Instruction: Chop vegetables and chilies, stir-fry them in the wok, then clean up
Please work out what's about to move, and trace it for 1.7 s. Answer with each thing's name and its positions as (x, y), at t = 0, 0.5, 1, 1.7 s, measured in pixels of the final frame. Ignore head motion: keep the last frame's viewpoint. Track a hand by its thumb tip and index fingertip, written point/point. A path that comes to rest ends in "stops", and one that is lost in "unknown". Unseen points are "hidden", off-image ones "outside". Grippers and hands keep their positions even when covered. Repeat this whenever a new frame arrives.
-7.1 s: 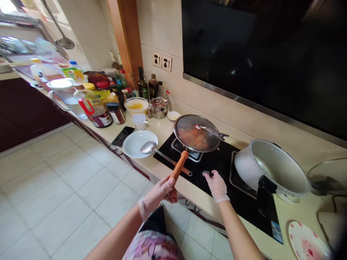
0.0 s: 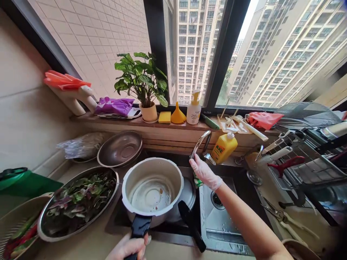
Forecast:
aluminium pressure cooker pot: hidden (166, 174) (180, 177) (172, 174)
right hand: (194, 162)/(193, 155) (208, 159)/(209, 159) (221, 188)/(221, 188) (215, 196)/(213, 199)

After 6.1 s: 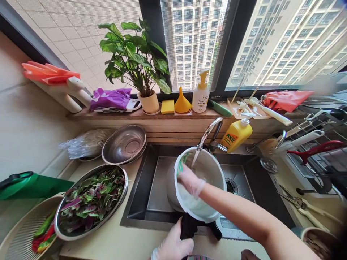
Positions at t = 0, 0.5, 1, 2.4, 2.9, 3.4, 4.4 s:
aluminium pressure cooker pot: (200, 183) (199, 181) (199, 178) (180, 166) (174, 161) (168, 155) (172, 187)
pressure cooker lid with black handle: (173, 194) hidden hidden (186, 194) hidden hidden (211, 172)
green striped dishcloth: (182, 167) (192, 173) (203, 180) (212, 157) (212, 157) (212, 157) hidden

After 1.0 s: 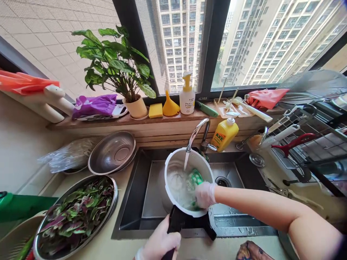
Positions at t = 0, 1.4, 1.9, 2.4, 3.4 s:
aluminium pressure cooker pot: (188, 181) (168, 170) (162, 166) (155, 161) (162, 193)
pressure cooker lid with black handle: hidden (179, 198) hidden hidden (199, 174)
green striped dishcloth: (195, 181) (204, 157) (204, 157) (204, 157) hidden
left hand: (182, 240)/(182, 220) (140, 193)/(144, 185) unknown
right hand: (186, 177)/(185, 178) (184, 230)/(183, 208) unknown

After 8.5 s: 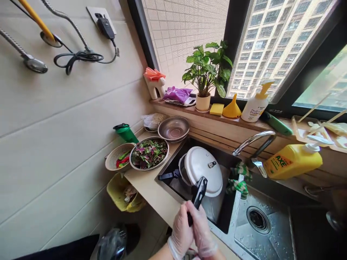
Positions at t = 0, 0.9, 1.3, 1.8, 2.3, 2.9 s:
aluminium pressure cooker pot: (184, 170) (198, 169) (196, 164) (187, 169) (186, 171) (186, 172)
pressure cooker lid with black handle: (204, 170) (238, 194) (264, 212) (260, 208) (259, 217) (252, 213)
left hand: (193, 213)/(192, 209) (195, 182)/(194, 187) (183, 191)/(180, 189) (166, 196)/(168, 190) (167, 202)/(167, 197) (169, 205)/(169, 200)

